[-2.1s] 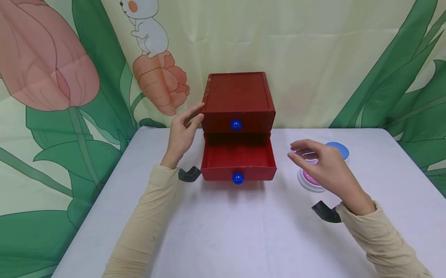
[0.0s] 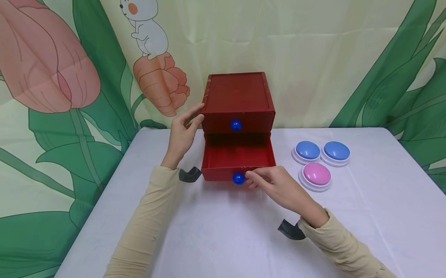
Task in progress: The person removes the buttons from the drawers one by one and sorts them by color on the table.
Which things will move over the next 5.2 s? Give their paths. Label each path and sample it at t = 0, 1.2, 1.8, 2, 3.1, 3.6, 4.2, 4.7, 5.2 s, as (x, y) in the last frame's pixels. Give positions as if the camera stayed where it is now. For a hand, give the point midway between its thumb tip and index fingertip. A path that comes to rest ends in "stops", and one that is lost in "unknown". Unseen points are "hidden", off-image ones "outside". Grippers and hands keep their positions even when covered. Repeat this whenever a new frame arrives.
red drawer with blue knob: (238, 171) (239, 172) (238, 168) (238, 167) (237, 161) (237, 157) (237, 152) (237, 148) (237, 145)
right hand: (248, 179) (242, 181) (241, 176) (241, 175) (240, 168) (239, 163) (239, 157) (240, 153) (240, 149)

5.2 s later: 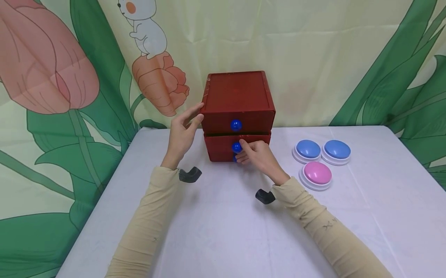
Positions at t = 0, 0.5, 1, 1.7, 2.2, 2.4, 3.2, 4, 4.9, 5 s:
red drawer with blue knob: (236, 158) (236, 158) (236, 158) (236, 158) (236, 158) (237, 156) (237, 157) (236, 163) (237, 170) (237, 171)
right hand: (240, 148) (240, 146) (242, 146) (244, 156) (241, 159) (239, 160) (239, 162) (239, 170) (238, 179) (238, 179)

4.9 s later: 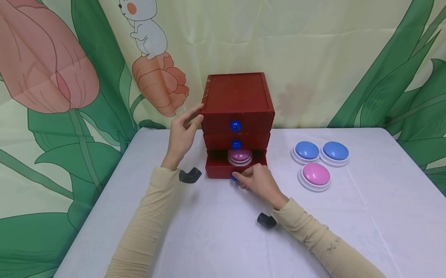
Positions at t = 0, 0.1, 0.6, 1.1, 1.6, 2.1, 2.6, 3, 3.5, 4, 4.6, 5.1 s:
red drawer with blue knob: (236, 171) (236, 172) (237, 174) (236, 177) (236, 182) stops
pink button with white base: (240, 157) (240, 157) (240, 157) (240, 157) (240, 157) (240, 157) (240, 157) (240, 157) (240, 157) (240, 157) (240, 166) (240, 166)
right hand: (237, 179) (237, 180) (238, 183) (238, 187) (237, 193) (238, 193) (243, 191) (246, 183) (248, 170) (244, 165) (240, 163) (238, 163)

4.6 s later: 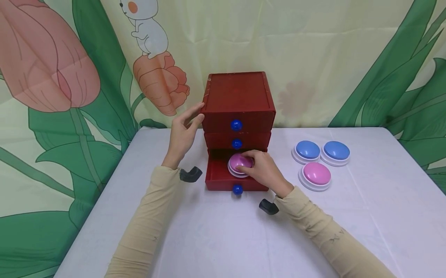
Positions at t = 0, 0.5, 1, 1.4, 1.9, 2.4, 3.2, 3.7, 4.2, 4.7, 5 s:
pink button with white base: (241, 164) (241, 164) (241, 164) (241, 165) (242, 164) (246, 163) (261, 160) (273, 157) (290, 156) (308, 156) (316, 158)
right hand: (241, 162) (239, 162) (239, 164) (239, 164) (241, 164) (245, 163) (261, 160) (274, 157) (292, 156) (310, 156) (317, 156)

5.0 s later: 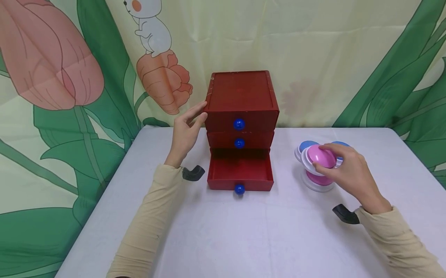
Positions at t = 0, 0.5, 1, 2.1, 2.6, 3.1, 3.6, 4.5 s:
pink button with white base: (320, 158) (332, 161) (343, 163) (352, 171) (354, 176) stops
right hand: (321, 157) (334, 159) (344, 161) (353, 169) (353, 173) (352, 173) (344, 165) (310, 159)

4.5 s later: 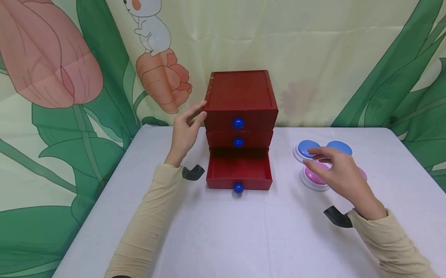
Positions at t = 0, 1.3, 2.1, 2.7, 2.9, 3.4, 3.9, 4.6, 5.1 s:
red drawer with blue knob: (239, 181) (239, 181) (239, 181) (239, 181) (239, 181) (239, 181) (239, 179) (238, 173) (239, 168)
right hand: (309, 158) (261, 176) (248, 189) (244, 190) (244, 189) (243, 192) (243, 189) (241, 183) (241, 177)

